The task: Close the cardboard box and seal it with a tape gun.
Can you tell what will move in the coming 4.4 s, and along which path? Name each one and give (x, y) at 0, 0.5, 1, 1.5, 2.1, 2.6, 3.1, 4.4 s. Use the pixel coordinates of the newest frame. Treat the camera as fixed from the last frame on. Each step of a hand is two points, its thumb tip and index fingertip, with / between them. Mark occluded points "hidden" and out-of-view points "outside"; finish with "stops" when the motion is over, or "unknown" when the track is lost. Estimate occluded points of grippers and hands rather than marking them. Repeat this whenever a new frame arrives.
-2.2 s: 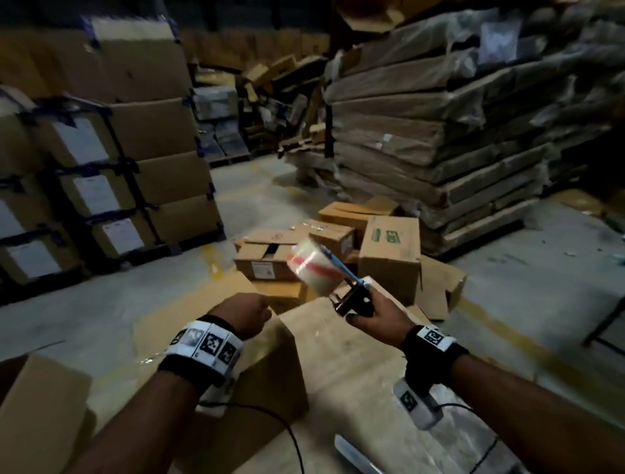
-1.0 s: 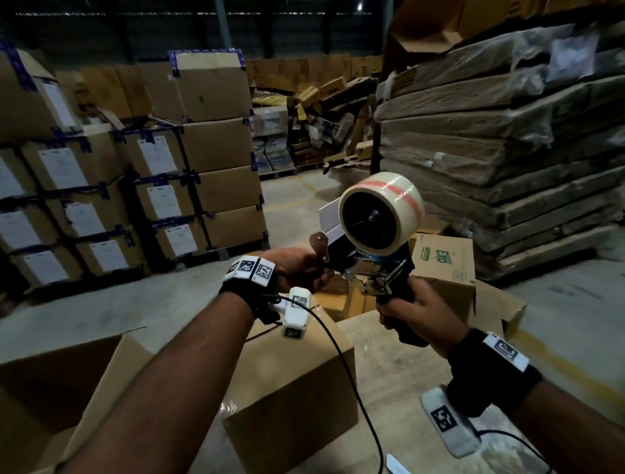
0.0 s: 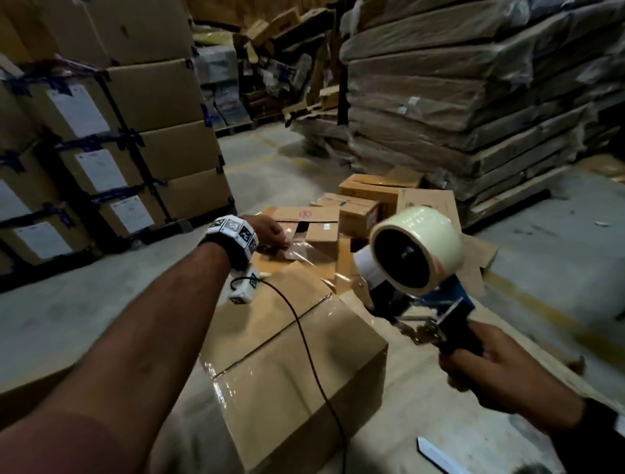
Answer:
blue tape gun with tape roll: (417, 283) (393, 297) (395, 296) (392, 296) (388, 294) (380, 299) (417, 334) (416, 387)
closed brown cardboard box: (293, 364) (293, 364) (293, 364) (293, 364) (293, 364) (293, 364) (302, 384) (292, 370)
left hand: (293, 247)/(286, 248) (286, 252)/(287, 260) (292, 252)/(290, 261) (287, 253)/(287, 260) (284, 255)/(291, 258) (286, 265)/(295, 270) (330, 312)/(334, 284) (366, 362)/(361, 325)
right hand: (445, 358)/(442, 354) (421, 367)/(418, 366) (416, 365)/(414, 362) (415, 363)/(413, 361) (414, 360)/(413, 358) (411, 365)/(414, 362) (465, 424)/(460, 413) (461, 467)/(464, 473)

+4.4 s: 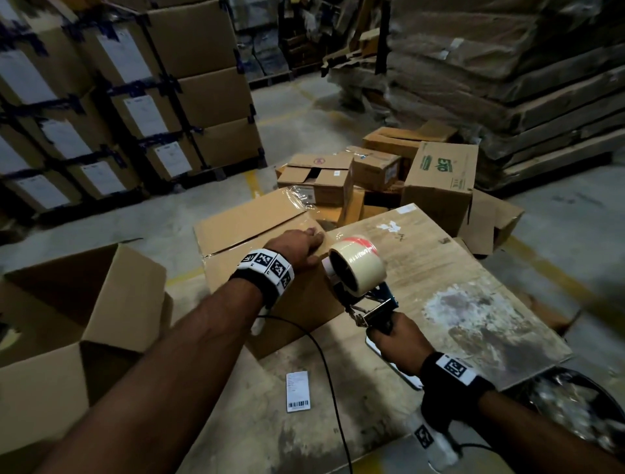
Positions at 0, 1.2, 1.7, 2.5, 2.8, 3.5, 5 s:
blue tape gun with tape roll: (361, 285) (440, 280) (454, 304) (458, 294) stops
closed brown cardboard box: (269, 266) (273, 266) (273, 266) (251, 263) stops
left hand: (319, 258)/(323, 234) (318, 259)/(320, 230) (316, 262)/(318, 229) (275, 277)/(287, 235) (277, 276)/(288, 236) (277, 277)/(287, 236) (280, 272)/(289, 233)
right hand: (372, 330)/(371, 333) (453, 335)/(440, 317) (475, 324)/(493, 316) (318, 279)/(298, 270) (329, 275)/(314, 264) (328, 241)/(309, 228) (268, 194)/(287, 198)

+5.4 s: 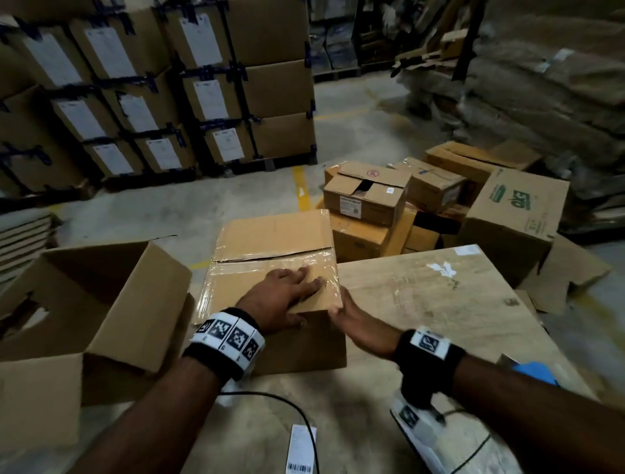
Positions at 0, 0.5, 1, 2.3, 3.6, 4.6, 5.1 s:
closed brown cardboard box: (278, 288) (279, 290) (284, 295) (267, 307) (258, 309) (260, 304) (254, 317)
white barcode label: (301, 450) (301, 450) (301, 450) (294, 456) (223, 351) (223, 350) (216, 359)
left hand: (305, 320)/(324, 275) (305, 317)/(321, 271) (260, 324)/(253, 277) (198, 355)/(206, 300) (217, 341)/(207, 306) (215, 341)/(210, 309) (201, 345)/(202, 303)
right hand: (328, 306)/(328, 281) (326, 303)/(333, 266) (330, 317)/(314, 281) outside/(287, 416) (233, 359)/(223, 353) (243, 351)/(230, 301) (243, 365)/(240, 297)

